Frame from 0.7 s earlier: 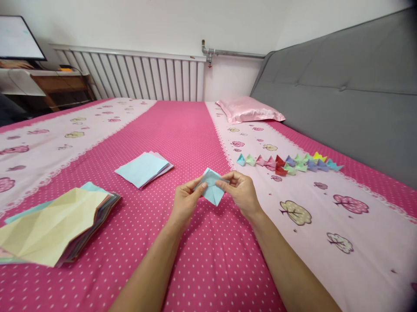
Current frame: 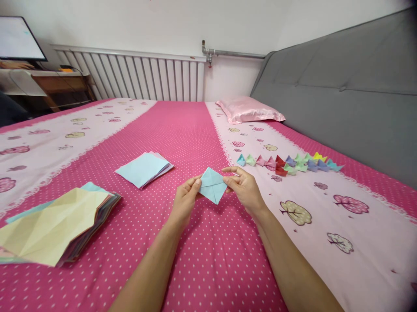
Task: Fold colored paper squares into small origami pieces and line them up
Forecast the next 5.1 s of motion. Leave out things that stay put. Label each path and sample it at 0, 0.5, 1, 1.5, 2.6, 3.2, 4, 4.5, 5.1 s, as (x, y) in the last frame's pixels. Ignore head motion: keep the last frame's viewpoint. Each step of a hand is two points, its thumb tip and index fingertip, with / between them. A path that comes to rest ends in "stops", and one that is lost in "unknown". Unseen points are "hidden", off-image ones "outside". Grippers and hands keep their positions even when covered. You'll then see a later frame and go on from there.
light blue folded origami paper: (212, 185) (209, 187) (207, 179) (210, 184) (205, 196) (213, 196) (210, 189) (211, 189) (206, 198)
left hand: (204, 179)/(209, 174) (208, 184)/(208, 184) (202, 178)/(204, 176) (194, 177)/(214, 182) (203, 188)/(207, 188) (210, 188)/(218, 190) (209, 186)/(213, 186) (205, 183)/(210, 188) (205, 186)/(209, 189)
right hand: (223, 177)/(222, 172) (214, 189)/(217, 173) (205, 190)/(202, 183) (223, 182)/(214, 180) (217, 202)/(206, 193) (211, 193)/(213, 192) (217, 183)/(221, 176) (222, 177)/(220, 177) (216, 186)/(210, 177)

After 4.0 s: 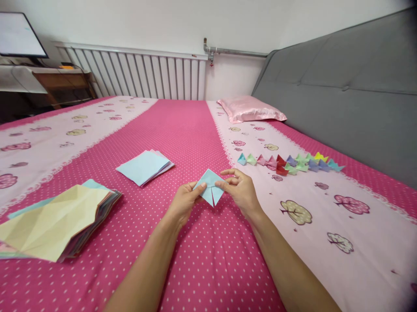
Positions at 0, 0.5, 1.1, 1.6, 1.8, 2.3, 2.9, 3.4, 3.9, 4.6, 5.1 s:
light blue folded origami paper: (210, 187) (212, 187) (206, 196) (204, 195) (203, 195) (204, 195) (198, 173) (200, 181) stops
left hand: (209, 184)/(213, 185) (206, 181)/(210, 186) (205, 184)/(210, 187) (204, 185)/(209, 186) (205, 188)/(210, 190) (206, 190)/(209, 193) (206, 183)/(204, 179) (209, 184)/(210, 182) (212, 187)/(212, 182) (212, 186)/(209, 183) (210, 185)/(208, 185)
right hand: (217, 181)/(222, 174) (222, 176)/(221, 175) (217, 185)/(211, 175) (214, 194)/(210, 173) (212, 195)/(207, 179) (214, 191)/(209, 180) (213, 186)/(215, 178) (216, 183)/(214, 178) (217, 180)/(217, 179) (211, 186)/(206, 179) (214, 186)/(207, 188)

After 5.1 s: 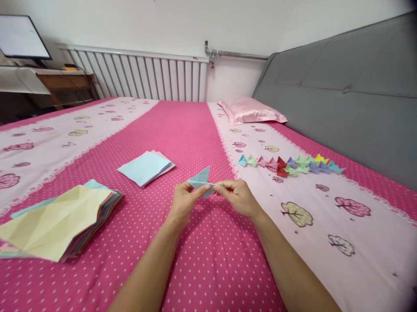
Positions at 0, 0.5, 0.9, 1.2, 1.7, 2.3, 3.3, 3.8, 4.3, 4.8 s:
light blue folded origami paper: (203, 180) (203, 182) (217, 184) (218, 191) (219, 191) (223, 183) (213, 182) (213, 182) (215, 180) (218, 183)
left hand: (211, 186)/(209, 186) (211, 186)/(209, 186) (210, 185)/(211, 184) (209, 187)/(207, 184) (212, 188)/(206, 189) (211, 187)/(210, 185) (212, 188)/(211, 183) (214, 188)/(214, 183) (211, 190)/(214, 182) (212, 193)/(215, 178)
right hand: (215, 187)/(208, 189) (216, 186)/(208, 186) (218, 185)/(216, 180) (219, 186)/(216, 183) (214, 190)/(218, 188) (215, 190)/(220, 177) (216, 177)/(218, 177) (219, 176)/(214, 179) (216, 181)/(214, 177) (214, 185)/(209, 175)

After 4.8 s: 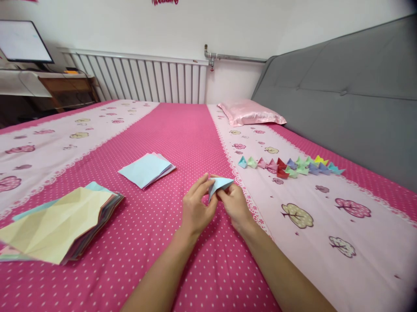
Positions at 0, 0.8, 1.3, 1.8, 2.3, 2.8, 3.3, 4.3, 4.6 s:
light blue folded origami paper: (219, 185) (210, 188) (213, 184) (213, 184) (216, 191) (218, 192) (219, 196) (209, 193) (211, 194)
left hand: (213, 194)/(215, 180) (210, 186)/(214, 181) (209, 189)/(210, 179) (212, 186)/(207, 179) (218, 192)/(214, 181) (227, 200)/(226, 199) (228, 205)/(225, 204) (207, 189)/(213, 190) (207, 190)/(214, 192)
right hand: (214, 186)/(210, 177) (219, 190)/(208, 179) (219, 186)/(213, 174) (216, 189)/(215, 170) (218, 182)/(216, 182) (221, 179)/(221, 184) (220, 182)/(222, 188) (216, 202)/(207, 192) (214, 197)/(208, 191)

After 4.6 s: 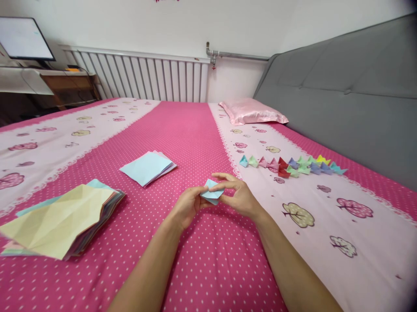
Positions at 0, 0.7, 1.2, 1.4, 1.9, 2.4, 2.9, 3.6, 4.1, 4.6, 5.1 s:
light blue folded origami paper: (212, 192) (212, 198) (212, 199) (213, 199) (213, 199) (212, 200) (214, 196) (223, 188) (219, 183) stops
left hand: (208, 189)/(215, 190) (211, 197)/(209, 189) (206, 202)/(209, 201) (206, 199)/(208, 202) (205, 197)/(205, 202) (204, 199)/(206, 197) (209, 196)/(210, 193) (225, 195)/(222, 193) (224, 193)/(220, 196) (221, 190)/(219, 190) (218, 186)/(217, 183)
right hand: (215, 195)/(209, 189) (216, 197)/(210, 195) (216, 203)/(212, 200) (219, 200)/(216, 199) (217, 195)/(221, 199) (222, 198)/(220, 197) (217, 195)/(218, 197) (219, 186)/(219, 186) (222, 190)/(221, 189) (220, 190)/(221, 186) (222, 185)/(221, 182)

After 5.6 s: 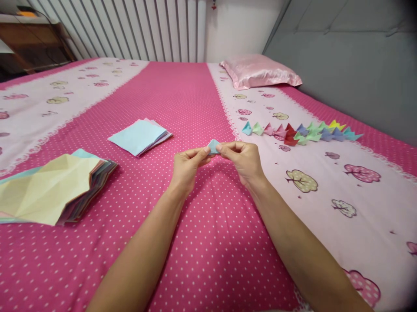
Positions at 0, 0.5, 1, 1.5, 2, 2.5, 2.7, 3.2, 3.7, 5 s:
light blue folded origami paper: (214, 147) (213, 149) (215, 155) (213, 154) (211, 156) (213, 151) (213, 150) (209, 160) (205, 156) (217, 156)
left hand: (210, 149)/(213, 150) (211, 150)/(209, 140) (217, 155)/(217, 155) (212, 149)/(216, 154) (204, 146)/(210, 151) (212, 149)/(216, 146) (214, 151)/(217, 145) (215, 159)/(221, 150) (207, 159)/(206, 138) (224, 161)/(223, 164)
right hand: (218, 146)/(217, 149) (217, 146)/(222, 149) (215, 153)/(214, 152) (218, 148)/(219, 149) (214, 152)/(216, 152) (218, 150)/(217, 148) (219, 149)/(216, 147) (212, 153)/(212, 152) (207, 157)/(208, 147) (218, 148)/(222, 153)

